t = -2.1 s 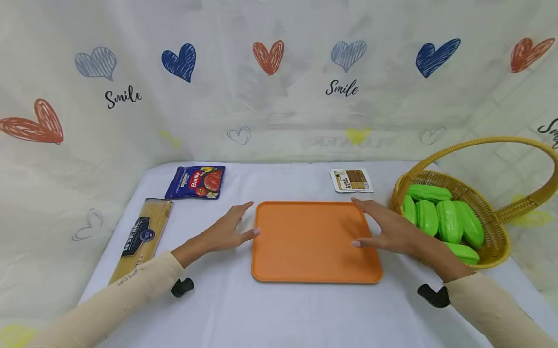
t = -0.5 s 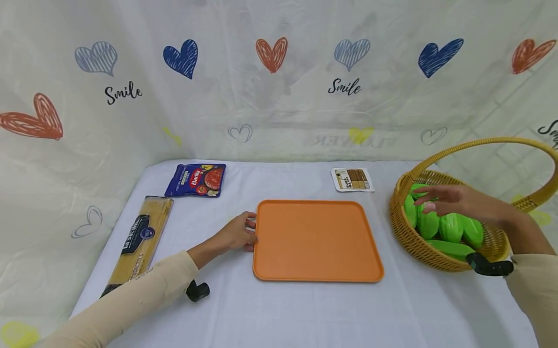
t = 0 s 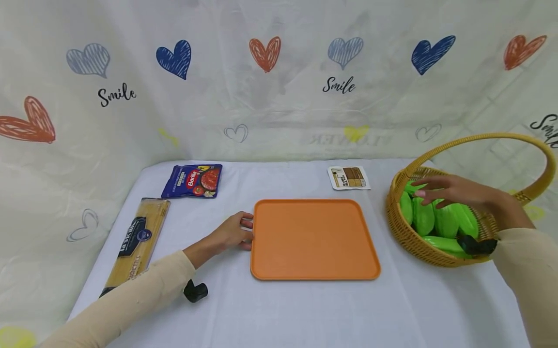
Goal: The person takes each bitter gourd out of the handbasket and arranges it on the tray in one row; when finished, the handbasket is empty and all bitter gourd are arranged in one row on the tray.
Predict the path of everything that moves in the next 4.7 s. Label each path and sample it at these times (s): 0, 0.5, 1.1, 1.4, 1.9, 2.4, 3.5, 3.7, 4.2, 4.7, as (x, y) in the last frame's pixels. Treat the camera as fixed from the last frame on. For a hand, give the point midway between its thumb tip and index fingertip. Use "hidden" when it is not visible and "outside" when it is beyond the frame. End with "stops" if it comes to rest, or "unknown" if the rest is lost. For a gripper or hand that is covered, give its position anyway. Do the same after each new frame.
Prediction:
green bitter gourd: (405, 207) (405, 207) (405, 207) (408, 209) (409, 210) (410, 207) (426, 197) (430, 197) (432, 206) (425, 217)
right hand: (425, 191) (417, 192) (412, 193) (412, 195) (411, 196) (411, 193) (431, 180) (435, 181) (435, 186) (434, 201)

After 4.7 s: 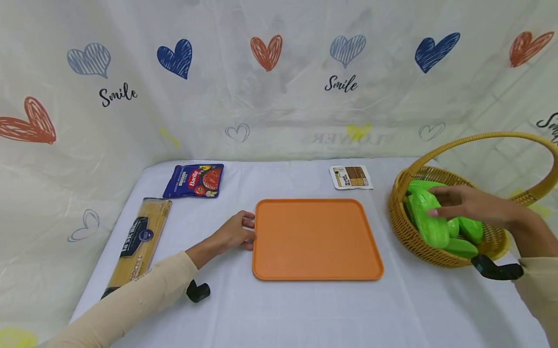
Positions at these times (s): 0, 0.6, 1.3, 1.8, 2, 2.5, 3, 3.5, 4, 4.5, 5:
green bitter gourd: (429, 218) (412, 232) (383, 230) (364, 231) (358, 233) (340, 228) (330, 230) (324, 227) (320, 228) (308, 227) (295, 229)
right hand: (438, 201) (414, 216) (381, 217) (363, 222) (361, 230) (348, 223) (342, 223) (334, 218) (320, 211) (308, 209) (299, 212)

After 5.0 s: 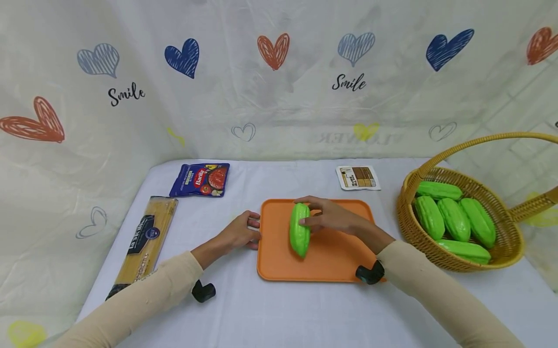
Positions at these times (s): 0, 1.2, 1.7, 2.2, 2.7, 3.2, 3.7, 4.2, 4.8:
green bitter gourd: (300, 230) (277, 219) stops
right hand: (304, 213) (280, 203) (277, 203) (278, 199) (287, 199) (304, 197) (311, 210) (328, 216) (373, 219)

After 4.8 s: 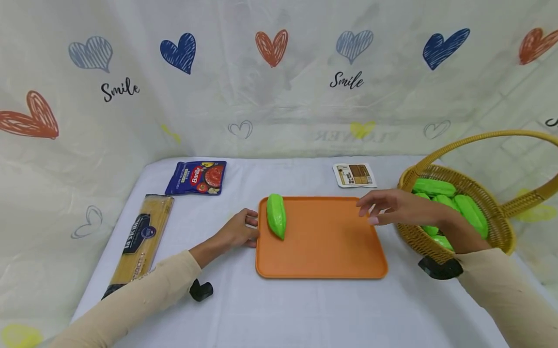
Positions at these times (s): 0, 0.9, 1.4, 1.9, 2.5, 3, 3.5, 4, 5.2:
green bitter gourd: (428, 225) (428, 225) (428, 225) (428, 225) (425, 214) (421, 212) (422, 212) (427, 207) (435, 210)
right hand: (371, 216) (434, 197) (437, 193) (434, 192) (432, 194) (419, 196) (414, 196) (424, 191) (434, 187)

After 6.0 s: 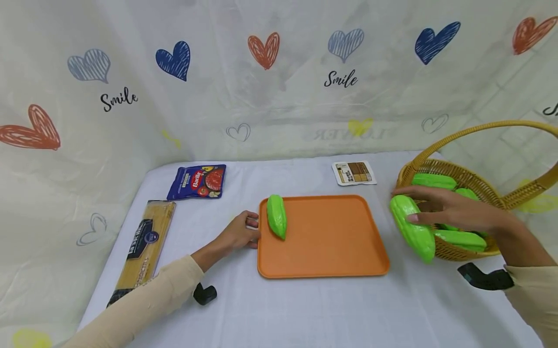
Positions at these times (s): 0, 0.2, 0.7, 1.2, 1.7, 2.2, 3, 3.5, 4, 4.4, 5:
green bitter gourd: (413, 227) (402, 225) (371, 224) (352, 227) (339, 229) (329, 229) (313, 225) (306, 221) (297, 219) (293, 218) (291, 217)
right hand: (408, 206) (398, 206) (368, 208) (351, 211) (338, 212) (329, 212) (312, 209) (307, 204) (300, 203) (296, 202) (293, 201)

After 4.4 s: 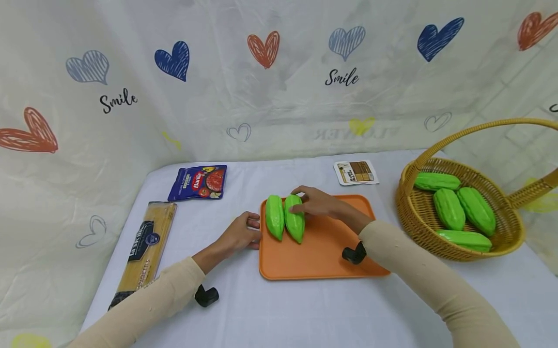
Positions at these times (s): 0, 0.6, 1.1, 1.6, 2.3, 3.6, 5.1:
right hand: (297, 203) (294, 202) (298, 201) (310, 201) (347, 203) (442, 192) (451, 196)

